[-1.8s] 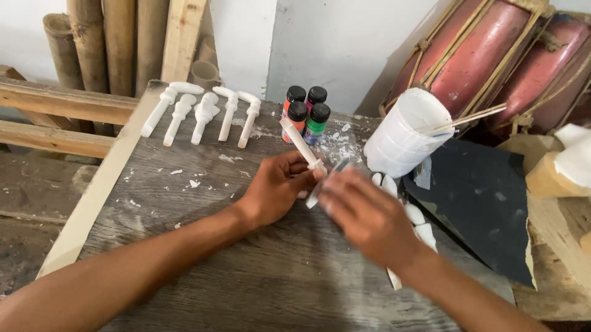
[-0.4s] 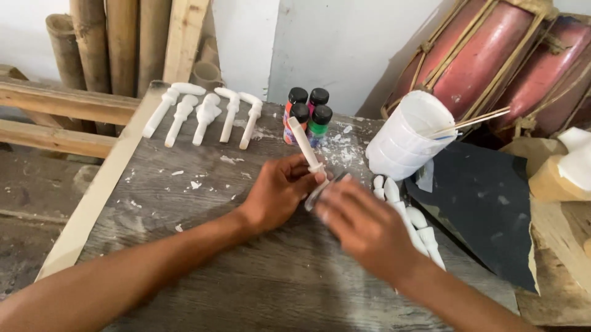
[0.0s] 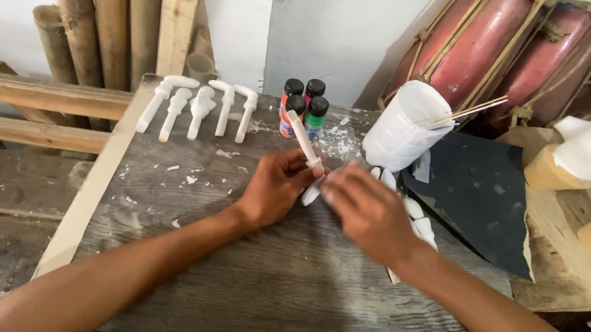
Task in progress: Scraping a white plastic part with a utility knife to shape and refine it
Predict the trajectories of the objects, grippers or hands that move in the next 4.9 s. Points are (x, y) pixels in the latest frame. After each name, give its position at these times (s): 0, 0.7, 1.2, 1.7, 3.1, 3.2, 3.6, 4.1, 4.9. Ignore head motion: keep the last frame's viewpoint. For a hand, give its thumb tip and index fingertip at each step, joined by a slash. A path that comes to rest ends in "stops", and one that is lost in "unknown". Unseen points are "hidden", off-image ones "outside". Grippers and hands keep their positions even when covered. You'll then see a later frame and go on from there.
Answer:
small gray sandpaper piece: (336, 175) (318, 183) (318, 189) hidden hidden (319, 184) (325, 180) (332, 175) (322, 184)
left hand: (323, 171)/(316, 178) (322, 169)/(316, 174) (325, 172)/(327, 174) (320, 173)/(325, 162) (322, 167)/(313, 178) stops
right hand: (338, 187)/(324, 186) (322, 206)/(306, 206) (315, 204)/(313, 203) (334, 184)/(328, 187) (346, 180)/(327, 179) (312, 210)/(312, 207) (352, 175)/(326, 173) (338, 189)/(322, 191) (318, 205)/(312, 202)

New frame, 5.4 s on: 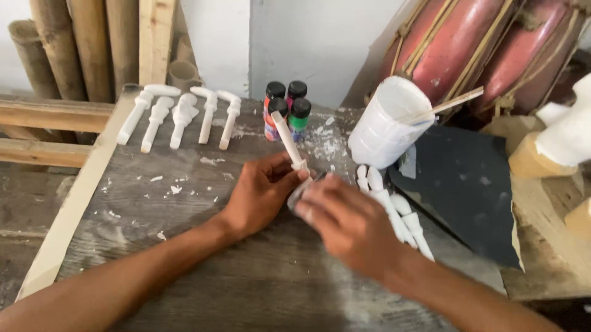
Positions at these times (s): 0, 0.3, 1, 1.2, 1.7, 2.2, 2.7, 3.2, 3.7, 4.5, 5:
white carved L-shaped part: (297, 160) (298, 161) (295, 159) (295, 159) (294, 160) (295, 159) (295, 157) (293, 157) (278, 164) (292, 159) (289, 155)
small gray sandpaper piece: (305, 189) (309, 189) (315, 181) (304, 195) (310, 180) (303, 197) (321, 168) (323, 170) (327, 168) (327, 162) (323, 167)
left hand: (306, 173)/(303, 179) (306, 173)/(300, 182) (299, 174)/(304, 164) (303, 173)/(310, 162) (303, 171)/(306, 158) (304, 170)/(308, 174) (307, 168)/(309, 155) (307, 170)/(303, 158) (306, 167)/(294, 164) (312, 176)/(311, 164) (312, 171)/(312, 156)
right hand: (309, 203)/(298, 203) (309, 207)/(299, 204) (310, 193)/(305, 197) (298, 211)/(292, 214) (321, 181)/(314, 185) (307, 209)/(291, 212) (338, 165)/(327, 170) (337, 166)/(328, 171) (338, 171)/(332, 169) (345, 162)/(329, 161) (331, 167)/(324, 171)

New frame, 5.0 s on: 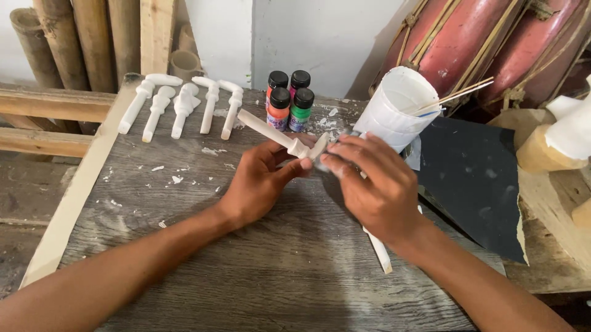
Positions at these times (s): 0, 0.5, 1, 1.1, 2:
small gray sandpaper piece: (325, 157) (336, 143) stops
right hand: (333, 157)/(326, 161) (329, 158)/(323, 160) (321, 161)/(318, 166) (331, 160)/(323, 163) (333, 157)/(329, 160)

